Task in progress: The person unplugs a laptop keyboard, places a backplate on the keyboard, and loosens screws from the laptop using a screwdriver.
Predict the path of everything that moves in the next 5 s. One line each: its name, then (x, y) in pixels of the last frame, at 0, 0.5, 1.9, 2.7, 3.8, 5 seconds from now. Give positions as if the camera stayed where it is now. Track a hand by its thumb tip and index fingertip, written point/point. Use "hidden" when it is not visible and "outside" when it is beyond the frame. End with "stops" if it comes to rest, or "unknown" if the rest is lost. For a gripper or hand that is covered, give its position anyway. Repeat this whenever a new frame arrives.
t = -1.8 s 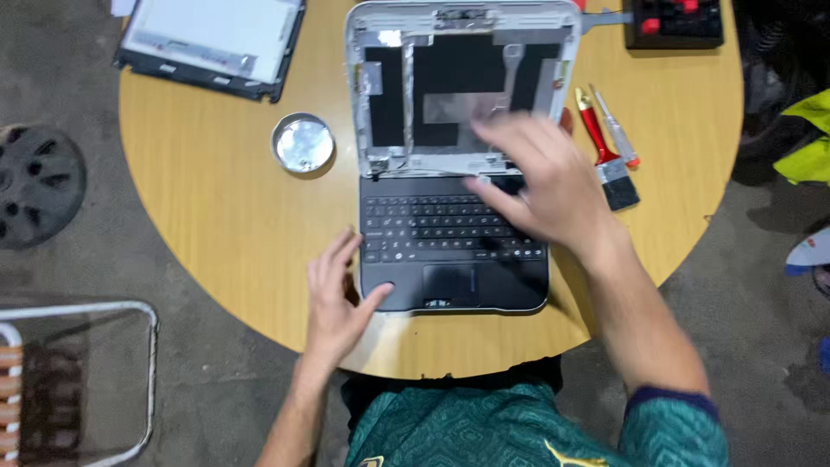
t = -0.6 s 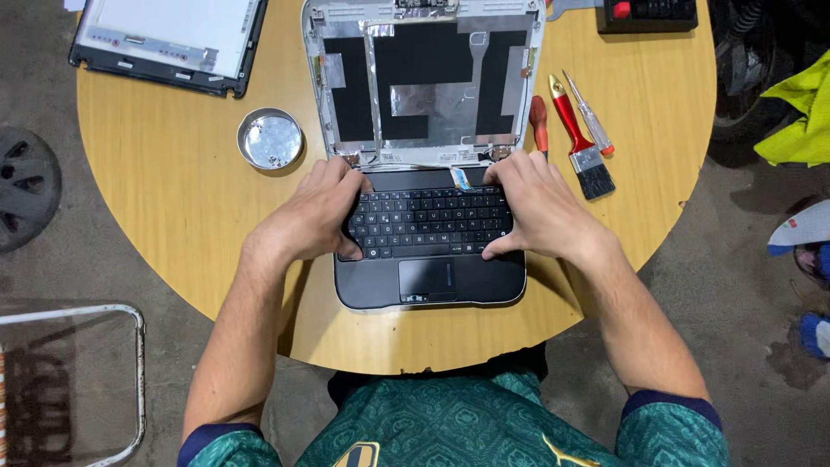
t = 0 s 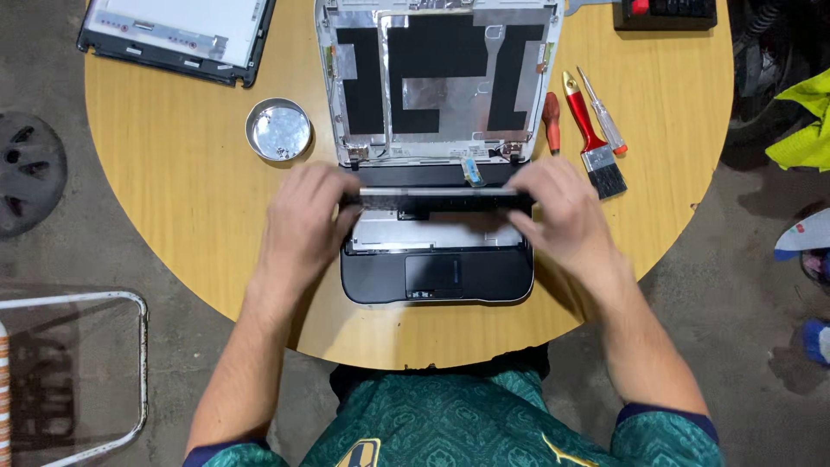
black laptop keyboard: (438, 200) (438, 253) (442, 243) (429, 248) stops
small clear screwdriver with red cap: (603, 114) (603, 114) (483, 221) (448, 234) (392, 256) (399, 266)
left hand: (357, 206)/(359, 187) (411, 291)/(390, 233) (409, 241)/(426, 225) (409, 247)/(419, 228) (381, 243)/(376, 227) (386, 243)/(388, 227)
right hand: (510, 211)/(509, 189) (473, 284)/(487, 251) (496, 241)/(483, 225) (461, 257)/(458, 246) (393, 272)/(392, 264) (393, 286)/(400, 289)

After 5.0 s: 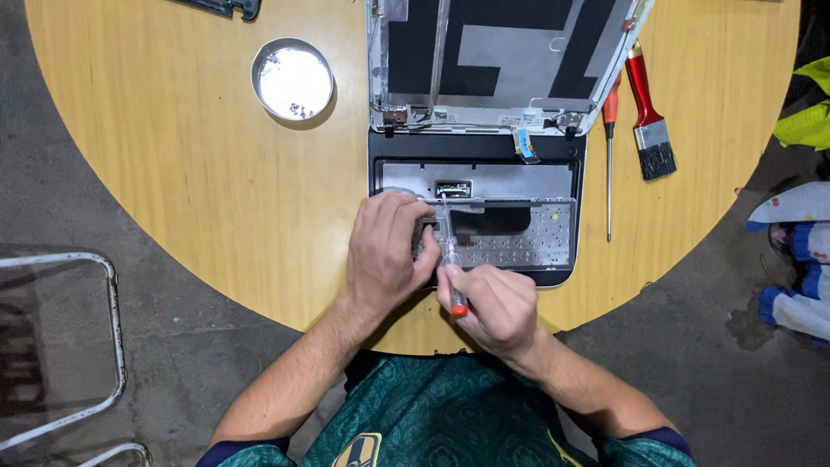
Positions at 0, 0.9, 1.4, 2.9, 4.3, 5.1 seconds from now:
black laptop keyboard: (475, 235) (489, 236) (492, 235) (480, 270) (324, 238) outside
small clear screwdriver with red cap: (451, 257) (680, 205) (665, 202) stops
left hand: (426, 226)/(432, 209) (468, 252)/(471, 240) (468, 234)/(462, 230) (393, 246)/(378, 219) (259, 243)/(254, 221) (209, 204)/(213, 196)
right hand: (440, 277)/(448, 281) (673, 216)/(693, 220) (707, 292)/(702, 282) (555, 262)/(565, 245) (371, 277)/(339, 197) outside

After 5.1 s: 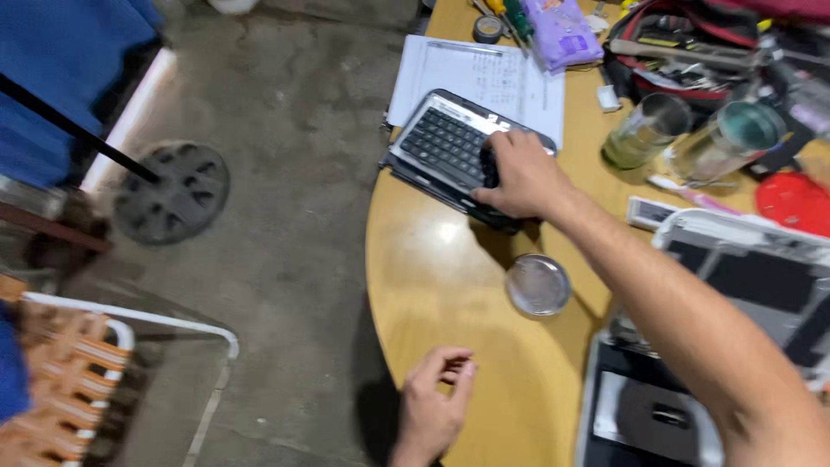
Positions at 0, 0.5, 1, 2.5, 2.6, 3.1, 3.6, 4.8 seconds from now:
black laptop keyboard: (464, 153) (468, 157) (475, 170) stops
silver metal backplate: (674, 425) (674, 425) (674, 425) (674, 425) (674, 425) (682, 422) (678, 420) (695, 435)
left hand: (469, 364)/(471, 358) (467, 360)/(467, 350) (469, 359)/(470, 347) (620, 432)/(610, 368) (617, 433)/(606, 370) (616, 421)/(618, 377) (620, 420)/(621, 378) outside/(667, 399)
right hand: (471, 195)/(487, 147) (476, 203)/(488, 160) (608, 424)/(608, 398) outside/(777, 450) outside/(766, 446) outside/(746, 441) outside/(750, 447) outside

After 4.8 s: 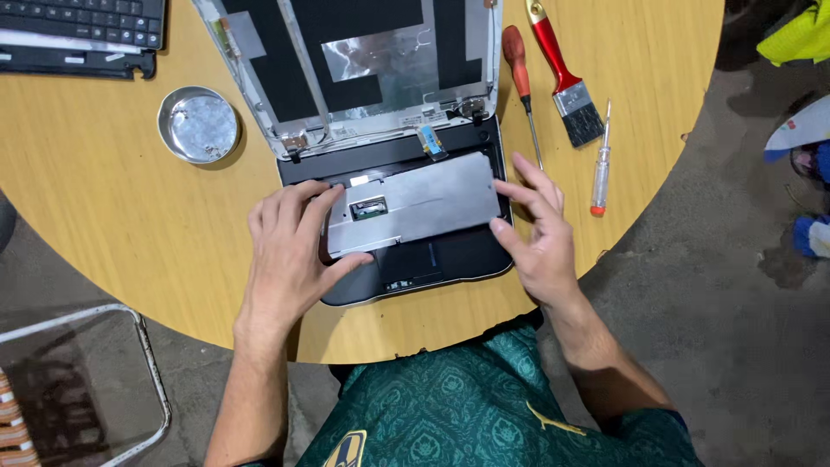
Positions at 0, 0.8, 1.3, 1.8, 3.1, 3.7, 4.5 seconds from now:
silver metal backplate: (411, 205) (327, 206) (88, 59) outside stops
long orange-handled screwdriver: (528, 110) (528, 110) (528, 110) (528, 110) (528, 110) (532, 112) (590, 153)
left hand: (366, 258)/(340, 191) (218, 284)/(107, 233) (168, 264)/(157, 247) (159, 263)/(160, 257) (327, 235)/(291, 199) (324, 233)/(293, 202) (327, 236)/(301, 210)
right hand: (490, 221)/(493, 186) (425, 196)/(429, 195) (132, 57)/(141, 42) (76, 28)/(143, 7) (480, 241)/(491, 197) (510, 114)/(540, 94) (563, 165)/(579, 144)

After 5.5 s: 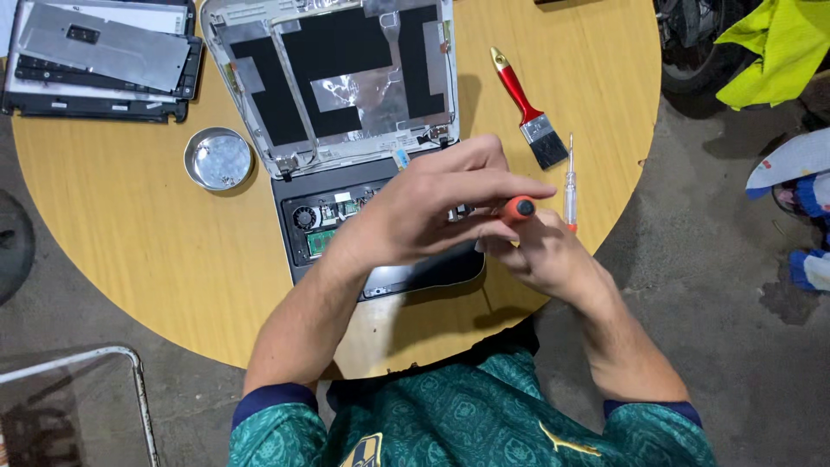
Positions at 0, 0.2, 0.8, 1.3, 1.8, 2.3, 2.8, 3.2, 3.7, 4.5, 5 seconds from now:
long orange-handled screwdriver: (508, 214) (502, 203) (513, 219) (515, 224) (532, 220) (514, 224) (545, 181) (599, 159) (572, 154) (512, 146) (540, 129)
left hand: (509, 233)/(546, 190) (535, 214)/(500, 186) (504, 241)/(498, 222) (504, 245)/(494, 229) (511, 225)/(527, 220) (514, 245)/(513, 230) (522, 220)/(511, 175) (477, 245)/(474, 219) (418, 230)/(417, 227) (208, 178)/(203, 172) (186, 171)/(180, 163)
right hand: (491, 244)/(483, 234) (473, 220)/(474, 212) (463, 234)/(488, 218) (470, 255)/(493, 236) (477, 232)/(484, 236) (464, 229)/(484, 240) (490, 204)/(485, 208) (564, 181)/(554, 174) (529, 183)/(520, 176) (491, 179)/(481, 175) (499, 165)/(507, 157)

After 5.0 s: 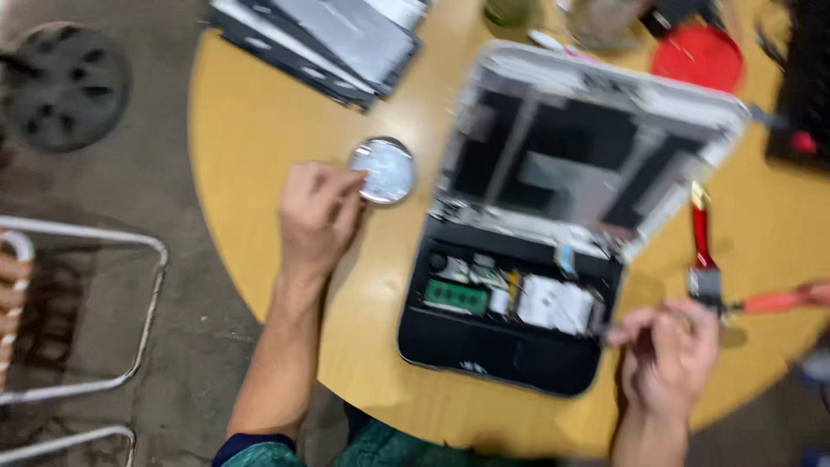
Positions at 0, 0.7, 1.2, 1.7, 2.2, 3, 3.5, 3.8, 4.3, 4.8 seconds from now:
long orange-handled screwdriver: (733, 309) (803, 319) (791, 315) (737, 309) (728, 329) (716, 304) (719, 307) (712, 316) (745, 291) outside
left hand: (361, 184)/(360, 175) outside (784, 344)/outside (786, 362)/(819, 341) (778, 338)/(707, 323) (677, 329)/(670, 310) (660, 322)/(665, 307) (646, 316)/(646, 308) (641, 311)/(658, 291) (643, 328)/(651, 309)
right hand: (661, 314)/(670, 308) (671, 304)/(659, 285) (676, 314)/(657, 288) (649, 298)/(652, 279) (820, 393)/outside (709, 364)/(733, 296) (671, 303)/(679, 305) (681, 324)/(678, 314) (714, 291)/(694, 286) outside/(809, 297)

